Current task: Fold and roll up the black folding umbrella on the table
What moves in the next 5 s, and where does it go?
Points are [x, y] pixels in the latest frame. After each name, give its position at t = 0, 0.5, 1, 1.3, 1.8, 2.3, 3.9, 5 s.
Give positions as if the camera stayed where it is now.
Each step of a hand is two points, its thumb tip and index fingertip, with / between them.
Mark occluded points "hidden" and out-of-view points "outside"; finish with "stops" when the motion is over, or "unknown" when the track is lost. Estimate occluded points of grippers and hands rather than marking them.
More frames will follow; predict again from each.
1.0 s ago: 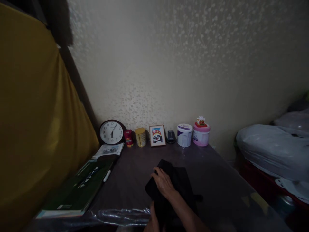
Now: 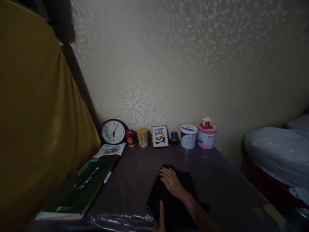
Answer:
right hand: [162, 178]/[159, 175] [162, 171]/[159, 169] [180, 165]/[179, 162] [193, 186]/[191, 186] [178, 178]/[176, 172] [156, 181]/[157, 173] [164, 168]/[161, 165] [192, 189]/[189, 187]

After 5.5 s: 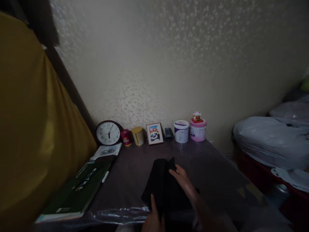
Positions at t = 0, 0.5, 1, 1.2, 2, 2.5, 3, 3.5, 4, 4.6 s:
right hand: [170, 170]/[170, 166] [152, 173]/[156, 165] [151, 175]/[153, 166] [149, 177]/[147, 173] [155, 163]/[152, 162] [148, 185]/[145, 189] [151, 197]/[144, 201] [184, 176]/[182, 175] [177, 172]/[177, 175] [165, 161]/[165, 159]

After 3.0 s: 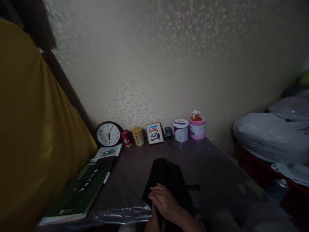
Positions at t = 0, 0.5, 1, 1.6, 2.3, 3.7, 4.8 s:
left hand: [162, 216]/[155, 198] [162, 214]/[151, 198] [157, 210]/[149, 197] [163, 210]/[150, 197] [158, 215]/[147, 197] [158, 208]/[150, 194] [155, 206]/[147, 194]
right hand: [152, 195]/[146, 200] [184, 174]/[182, 173] [178, 170]/[178, 173] [165, 160]/[165, 158] [150, 168]/[151, 163] [150, 181]/[146, 182] [164, 175]/[163, 168]

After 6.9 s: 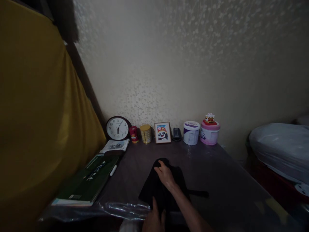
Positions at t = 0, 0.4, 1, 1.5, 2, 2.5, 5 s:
right hand: [156, 167]/[158, 161] [150, 175]/[152, 164] [159, 180]/[154, 179] [158, 165]/[156, 161] [155, 200]/[149, 197] [155, 228]/[149, 226] unknown

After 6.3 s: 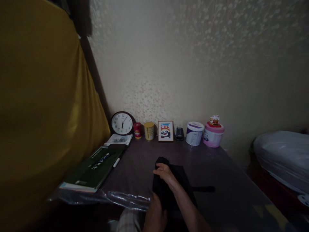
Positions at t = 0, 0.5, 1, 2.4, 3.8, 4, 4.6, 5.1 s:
left hand: [161, 214]/[156, 190] [161, 217]/[151, 191] [161, 221]/[159, 189] [161, 217]/[155, 195] [161, 218]/[154, 194] [161, 218]/[155, 194] [163, 218]/[155, 194] [162, 215]/[155, 191]
right hand: [154, 171]/[155, 165] [152, 174]/[153, 167] [153, 177]/[149, 176] [161, 195]/[154, 196] [169, 171]/[167, 167] [159, 171]/[160, 166] [153, 175]/[153, 172] [160, 181]/[155, 181]

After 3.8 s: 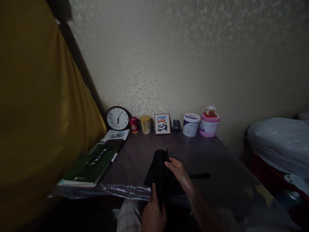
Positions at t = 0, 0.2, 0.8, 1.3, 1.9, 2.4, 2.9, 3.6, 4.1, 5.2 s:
right hand: [166, 162]/[164, 158] [156, 163]/[157, 158] [150, 167]/[150, 163] [157, 172]/[153, 172] [159, 157]/[156, 153] [166, 187]/[159, 184] [161, 176]/[156, 173] [169, 155]/[167, 151] [183, 167]/[181, 167] [157, 160]/[157, 156]

